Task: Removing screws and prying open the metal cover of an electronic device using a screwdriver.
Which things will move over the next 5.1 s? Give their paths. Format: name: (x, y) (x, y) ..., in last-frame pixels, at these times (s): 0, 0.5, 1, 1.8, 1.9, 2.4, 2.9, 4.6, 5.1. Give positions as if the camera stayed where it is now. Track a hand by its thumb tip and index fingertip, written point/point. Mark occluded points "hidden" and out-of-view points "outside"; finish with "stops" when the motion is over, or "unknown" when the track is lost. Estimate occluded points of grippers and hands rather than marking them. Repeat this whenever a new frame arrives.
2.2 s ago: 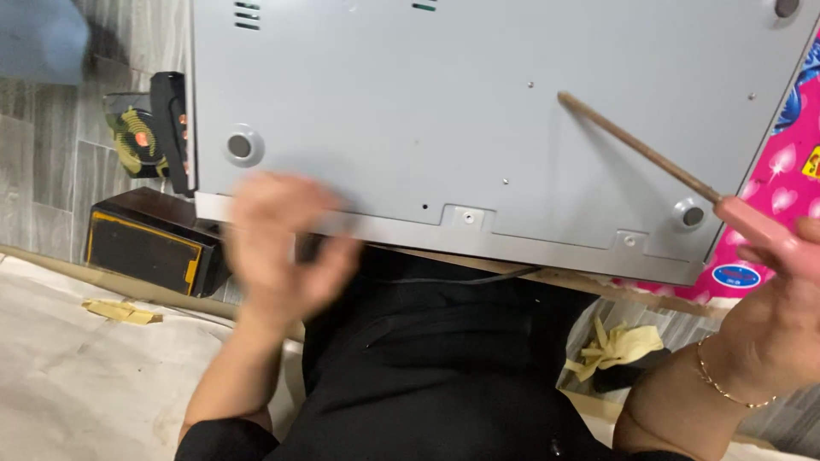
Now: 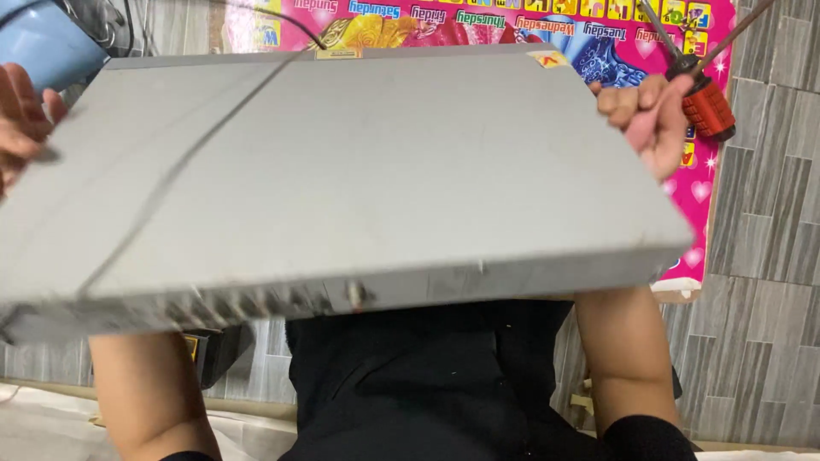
silver DVD player: (340, 186) (339, 199) (361, 183) (397, 163) (406, 157) (404, 151) (397, 170) (317, 150) (256, 147)
pink-handled screwdriver: (685, 85) (633, 127) (622, 113) (609, 120) (612, 116) (607, 116) (602, 155) (576, 149) (547, 169)
black power cord: (284, 19) (84, 186) (110, 231) (148, 274) (148, 252) (157, 266) (122, 307) hidden hidden
left hand: (17, 82)/(26, 76) (114, 189)/(113, 124) (142, 196)/(131, 145) (173, 175)/(174, 165) (146, 179)/(143, 168) (83, 197)/(70, 184) (62, 203)/(39, 192) (91, 227)/(105, 187) (79, 147)/(81, 132)
right hand: (698, 97)/(660, 100) (619, 148)/(596, 150) (619, 127)/(594, 128) (587, 137)/(580, 123) (590, 134)/(581, 122) (592, 131)/(581, 126) (578, 180)/(576, 166) (552, 168)/(545, 160) (524, 196)/(532, 194)

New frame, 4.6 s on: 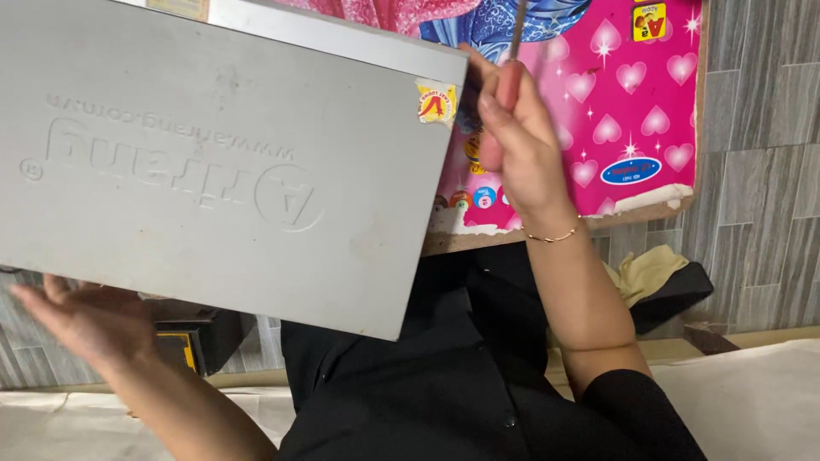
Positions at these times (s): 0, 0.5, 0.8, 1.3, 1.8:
silver DVD player: (199, 154) (127, 171) (136, 174) (126, 200) (128, 210)
pink-handled screwdriver: (511, 67) (486, 100) (482, 142) (426, 206) (386, 257)
left hand: (10, 296)/(28, 241) outside outside outside outside
right hand: (485, 100)/(476, 91) (466, 141)/(474, 137) (461, 177)/(463, 176) (423, 283)/(432, 281) (398, 320)/(396, 307)

